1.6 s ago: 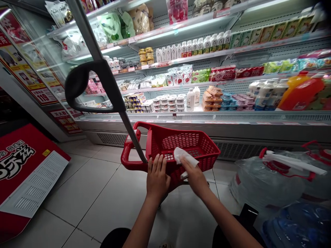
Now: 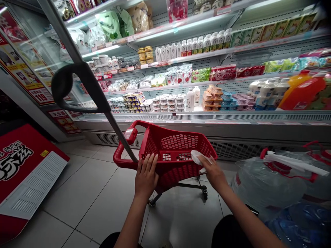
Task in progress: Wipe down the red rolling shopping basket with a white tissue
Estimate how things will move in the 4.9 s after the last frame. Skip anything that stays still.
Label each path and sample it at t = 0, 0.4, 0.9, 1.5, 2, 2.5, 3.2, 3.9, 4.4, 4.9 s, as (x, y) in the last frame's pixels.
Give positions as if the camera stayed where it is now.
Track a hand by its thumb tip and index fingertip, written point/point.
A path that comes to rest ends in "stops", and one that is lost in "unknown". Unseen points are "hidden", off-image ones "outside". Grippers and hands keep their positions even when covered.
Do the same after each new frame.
red rolling shopping basket: (172, 154) (170, 153) (165, 152) (161, 153) (157, 153) (154, 154) (152, 166) (159, 163) (161, 161) (165, 158)
white tissue: (198, 158) (201, 161) (209, 163) (189, 174) (182, 178) (190, 167) (165, 197) (164, 195) (173, 175) (183, 167)
left hand: (154, 171)/(159, 155) (163, 172)/(164, 156) (166, 175)/(169, 160) (171, 171)/(163, 159) (170, 176)/(168, 164) (175, 186)/(177, 174) (151, 198)/(151, 180) (163, 196)/(155, 176) (167, 208)/(163, 180) (179, 200)/(173, 180)
right hand: (211, 170)/(198, 155) (212, 180)/(198, 162) (221, 178)/(204, 161) (205, 185)/(187, 173) (194, 190)/(179, 178) (203, 178)/(186, 165) (183, 201)/(165, 198) (181, 201)/(162, 198) (192, 186)/(173, 176) (187, 168)/(180, 160)

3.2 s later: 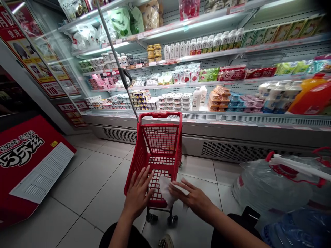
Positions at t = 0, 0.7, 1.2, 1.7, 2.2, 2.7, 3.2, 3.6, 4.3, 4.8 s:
red rolling shopping basket: (158, 160) (164, 157) (166, 156) (170, 153) (173, 153) (175, 154) stops
white tissue: (169, 189) (169, 187) (178, 169) (188, 162) (182, 173) (195, 163) (192, 166) (191, 163) (196, 153) (191, 169)
left hand: (155, 189)/(156, 173) (167, 188)/(160, 169) (171, 200)/(167, 173) (182, 193)/(177, 175) (184, 193)/(179, 177) (185, 195)/(180, 178) (185, 196)/(180, 178) (187, 194)/(181, 178) (183, 194)/(180, 173) (179, 195)/(175, 172)
right hand: (186, 194)/(169, 190) (184, 194)/(167, 190) (195, 181)/(178, 170) (192, 164)/(185, 156) (190, 182)/(182, 170) (207, 169)/(194, 161) (201, 178)/(188, 170) (201, 168)/(190, 163) (203, 158)/(192, 153) (200, 177)/(190, 173)

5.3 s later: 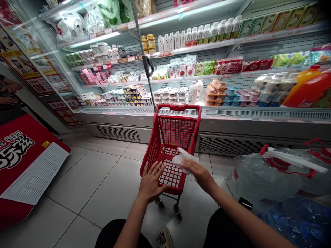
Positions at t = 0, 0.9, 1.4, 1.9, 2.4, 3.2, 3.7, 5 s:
white tissue: (184, 160) (170, 162) (200, 140) (170, 170) (179, 152) (172, 154) (177, 150) (168, 177)
left hand: (170, 186)/(167, 165) (165, 177)/(159, 161) (161, 176)/(161, 164) (158, 177)/(161, 163) (161, 178)/(158, 165) (163, 179)/(161, 165) (167, 178)/(165, 164) (170, 186)/(162, 164)
right hand: (192, 169)/(180, 165) (178, 169)/(168, 165) (209, 148)/(197, 141) (171, 180)/(161, 175) (186, 158)/(177, 153) (181, 155)/(172, 151) (189, 154)/(179, 148) (173, 185)/(163, 180)

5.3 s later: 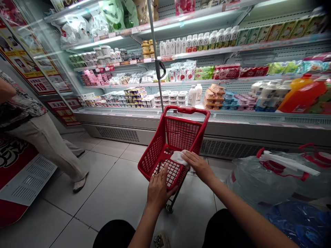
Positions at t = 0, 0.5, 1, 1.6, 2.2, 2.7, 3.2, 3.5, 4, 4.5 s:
red rolling shopping basket: (172, 147) (173, 148) (175, 148) (180, 147) (197, 146) (210, 145) (210, 144) (211, 144) (214, 145) (208, 144)
white tissue: (180, 158) (178, 165) (178, 180) (199, 175) (221, 179) (231, 181) (249, 181) (224, 183) (250, 178) (235, 178)
left hand: (174, 184)/(167, 165) (169, 186)/(168, 165) (165, 179)/(166, 163) (173, 179)/(176, 168) (197, 183)/(199, 168) (212, 183)/(217, 165) (214, 185)/(221, 167) (210, 179)/(222, 164) (220, 177)/(223, 156) (221, 180)/(221, 160)
right hand: (191, 162)/(180, 156) (190, 171)/(178, 164) (185, 191)/(174, 180) (210, 184)/(199, 172) (236, 193)/(223, 176) (236, 194)/(224, 174) (258, 196)/(244, 176) (224, 197)/(211, 179) (255, 191)/(244, 172) (246, 195)/(234, 175)

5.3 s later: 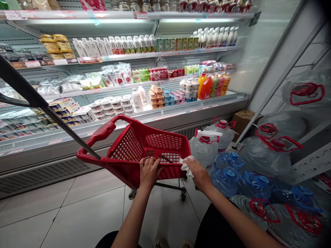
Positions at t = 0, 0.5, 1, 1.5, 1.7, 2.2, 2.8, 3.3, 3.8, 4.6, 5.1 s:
red rolling shopping basket: (152, 153) (153, 152) (156, 151) (154, 152) (156, 152) stops
white tissue: (187, 165) (178, 162) (156, 164) (186, 161) (159, 166) (177, 160) (172, 164) (156, 166) (159, 167) (166, 166) (156, 166)
left hand: (161, 166)/(159, 162) (159, 165)/(159, 153) (150, 163)/(149, 148) (153, 164)/(146, 149) (151, 162)/(148, 148) (154, 162)/(148, 146) (145, 165)/(144, 152) (136, 169)/(135, 152) (130, 173)/(128, 154) (129, 170)/(125, 153) (153, 170)/(150, 155)
right hand: (193, 170)/(183, 160) (187, 167)/(178, 156) (160, 169)/(150, 157) (193, 165)/(184, 153) (164, 166)/(156, 157) (184, 163)/(175, 153) (178, 165)/(168, 157) (160, 165)/(152, 158) (167, 167)/(156, 159) (172, 166)/(162, 157) (161, 166)/(153, 157)

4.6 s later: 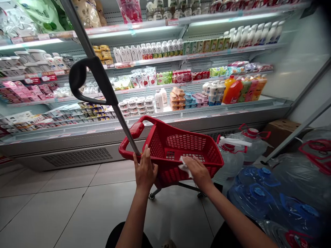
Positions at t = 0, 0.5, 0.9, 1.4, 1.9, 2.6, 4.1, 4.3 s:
red rolling shopping basket: (179, 152) (178, 151) (173, 151) (169, 150) (176, 154) (186, 154) (180, 155) (178, 152)
white tissue: (185, 166) (175, 165) (196, 168) (193, 177) (204, 211) (206, 192) (194, 160) (185, 169)
left hand: (151, 163)/(150, 147) (172, 168)/(171, 153) (161, 166)/(163, 151) (180, 167)/(174, 156) (170, 170)/(166, 157) (171, 173)/(173, 161) (177, 181)/(174, 166) (170, 176)/(164, 161)
right hand: (191, 167)/(182, 157) (180, 165)/(173, 155) (201, 168)/(192, 160) (203, 178)/(192, 167) (206, 205)/(194, 198) (214, 193)/(202, 187) (206, 160)/(194, 156) (195, 180)/(183, 175)

